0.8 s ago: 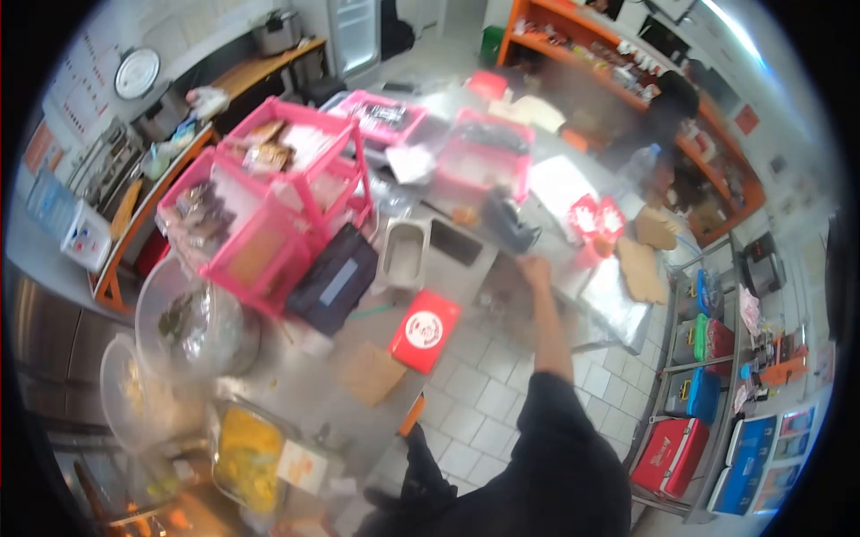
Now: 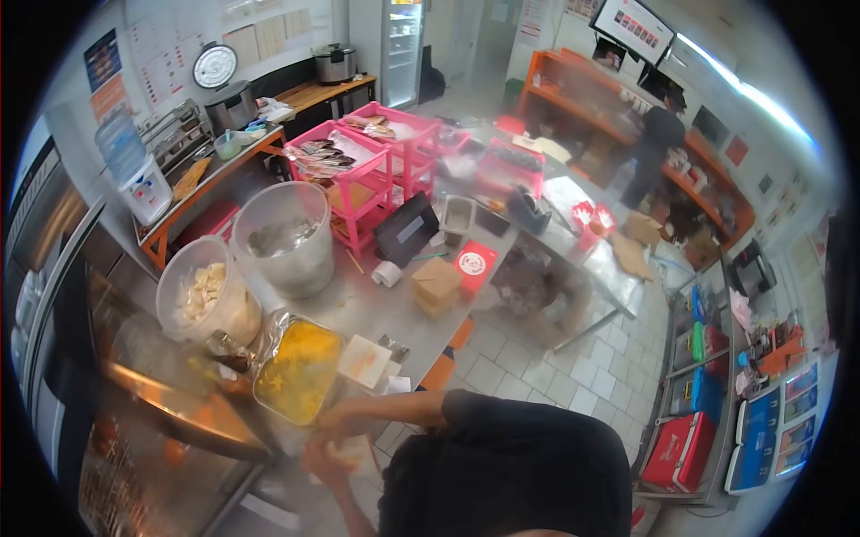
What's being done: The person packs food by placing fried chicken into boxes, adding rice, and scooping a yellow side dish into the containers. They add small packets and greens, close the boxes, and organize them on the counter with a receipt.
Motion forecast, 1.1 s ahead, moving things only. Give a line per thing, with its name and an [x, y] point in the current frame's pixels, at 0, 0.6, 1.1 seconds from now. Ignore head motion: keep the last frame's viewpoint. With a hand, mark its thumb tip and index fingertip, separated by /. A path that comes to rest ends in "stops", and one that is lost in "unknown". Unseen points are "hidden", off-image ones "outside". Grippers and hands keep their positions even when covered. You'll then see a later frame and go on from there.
white and orange food box: [352, 456] [328, 459] [331, 462]
left hand: [326, 448]/[326, 441] [301, 464]/[292, 459] [304, 510]/[287, 506]
right hand: [336, 447]/[332, 441] [338, 462]/[321, 438] [365, 467]/[321, 441]

